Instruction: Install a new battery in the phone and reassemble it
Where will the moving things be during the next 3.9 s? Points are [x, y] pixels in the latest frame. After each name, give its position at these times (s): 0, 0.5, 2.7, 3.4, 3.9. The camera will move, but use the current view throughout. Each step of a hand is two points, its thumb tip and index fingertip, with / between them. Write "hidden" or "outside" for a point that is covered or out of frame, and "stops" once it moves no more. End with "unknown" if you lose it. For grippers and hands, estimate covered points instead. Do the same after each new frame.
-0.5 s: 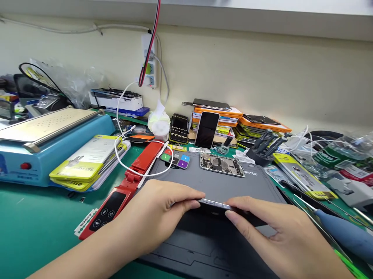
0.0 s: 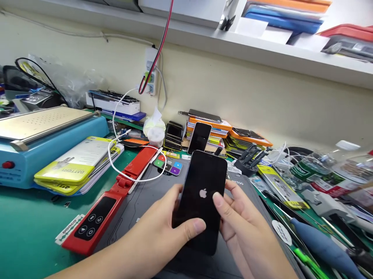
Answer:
black smartphone: [202, 200] [200, 216] [186, 222] [188, 223] [188, 220]
white cleaning wipe: [234, 167] [234, 167] hidden [254, 246] [250, 240]
left hand: [205, 215]/[200, 187] [205, 222]/[210, 201] [206, 223]/[195, 208] [209, 223]/[200, 210] [207, 228]/[198, 204]
right hand: [216, 187]/[204, 177] [217, 198]/[210, 196] unknown

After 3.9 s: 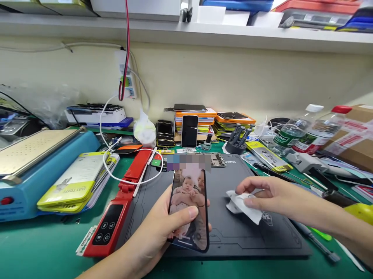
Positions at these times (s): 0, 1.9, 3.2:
black smartphone: [189, 204] [184, 188] [179, 182]
white cleaning wipe: [244, 206] [236, 198] [233, 190]
left hand: [203, 206]/[196, 189] [199, 223]/[195, 176] [202, 204]/[185, 177]
right hand: [240, 200]/[239, 198] [238, 183]/[233, 193] [230, 181]/[230, 188]

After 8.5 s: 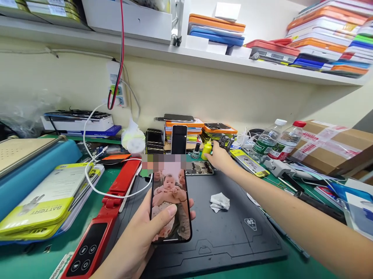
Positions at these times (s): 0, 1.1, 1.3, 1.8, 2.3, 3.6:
black smartphone: [170, 200] [183, 211] [182, 211] [177, 213] [178, 217] [172, 218]
white cleaning wipe: [220, 202] [220, 202] [220, 202] [204, 214] [196, 210] [193, 219]
left hand: [181, 200]/[176, 188] [194, 222]/[189, 200] [193, 219]/[179, 187] [190, 213]/[180, 192] [184, 210]/[177, 182] [180, 207]/[168, 178]

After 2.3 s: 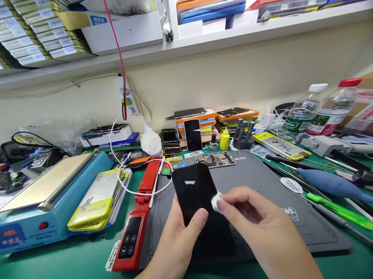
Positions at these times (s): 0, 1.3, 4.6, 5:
black smartphone: [201, 211] [195, 211] [191, 221] [196, 224]
white cleaning wipe: [217, 202] [215, 212] hidden hidden
left hand: [205, 203]/[196, 177] [200, 201]/[186, 174] [197, 196]/[195, 201] [202, 200]/[195, 197]
right hand: [214, 191]/[217, 202] [211, 201]/[218, 215] unknown

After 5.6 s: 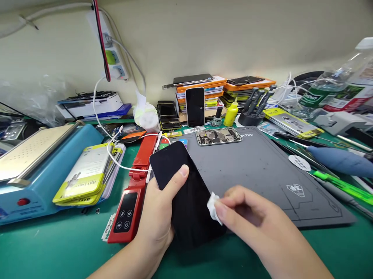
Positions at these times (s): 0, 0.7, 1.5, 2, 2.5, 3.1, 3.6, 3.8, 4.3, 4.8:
black smartphone: [186, 194] [186, 165] [215, 199] [207, 189] [214, 191] [203, 196] [204, 188] [200, 188] [200, 182] [200, 184]
white cleaning wipe: [214, 207] [208, 174] [203, 143] [214, 138] [230, 142] [192, 173] [185, 191] [189, 159] [192, 220] [192, 138]
left hand: [195, 164]/[185, 161] [157, 147]/[173, 143] [225, 191]/[221, 170] [216, 184]/[209, 165] [222, 187]/[208, 165] [174, 158]/[202, 158] [172, 154]/[203, 154] [171, 153]/[199, 152] [182, 157]/[192, 156] [183, 158]/[200, 159]

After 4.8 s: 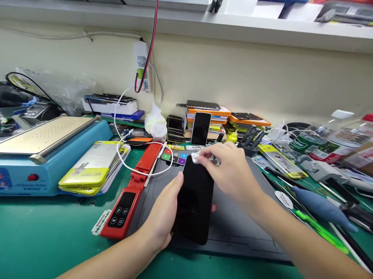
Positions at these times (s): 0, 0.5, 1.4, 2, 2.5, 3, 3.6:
black smartphone: [195, 200] [194, 200] [194, 199] [187, 190] [191, 190] [192, 190] [193, 197]
white cleaning wipe: [196, 157] [200, 168] [204, 162] [201, 204] [199, 222] [189, 225] [191, 166]
left hand: [184, 172]/[198, 177] [184, 173]/[198, 176] [184, 172]/[198, 176] [177, 168]/[197, 176] stops
right hand: [197, 167]/[198, 172] [201, 177]/[201, 184] [205, 170]/[208, 173] [206, 199]/[209, 208] [196, 218]/[197, 232] [192, 212]/[194, 226] [194, 171]/[196, 178]

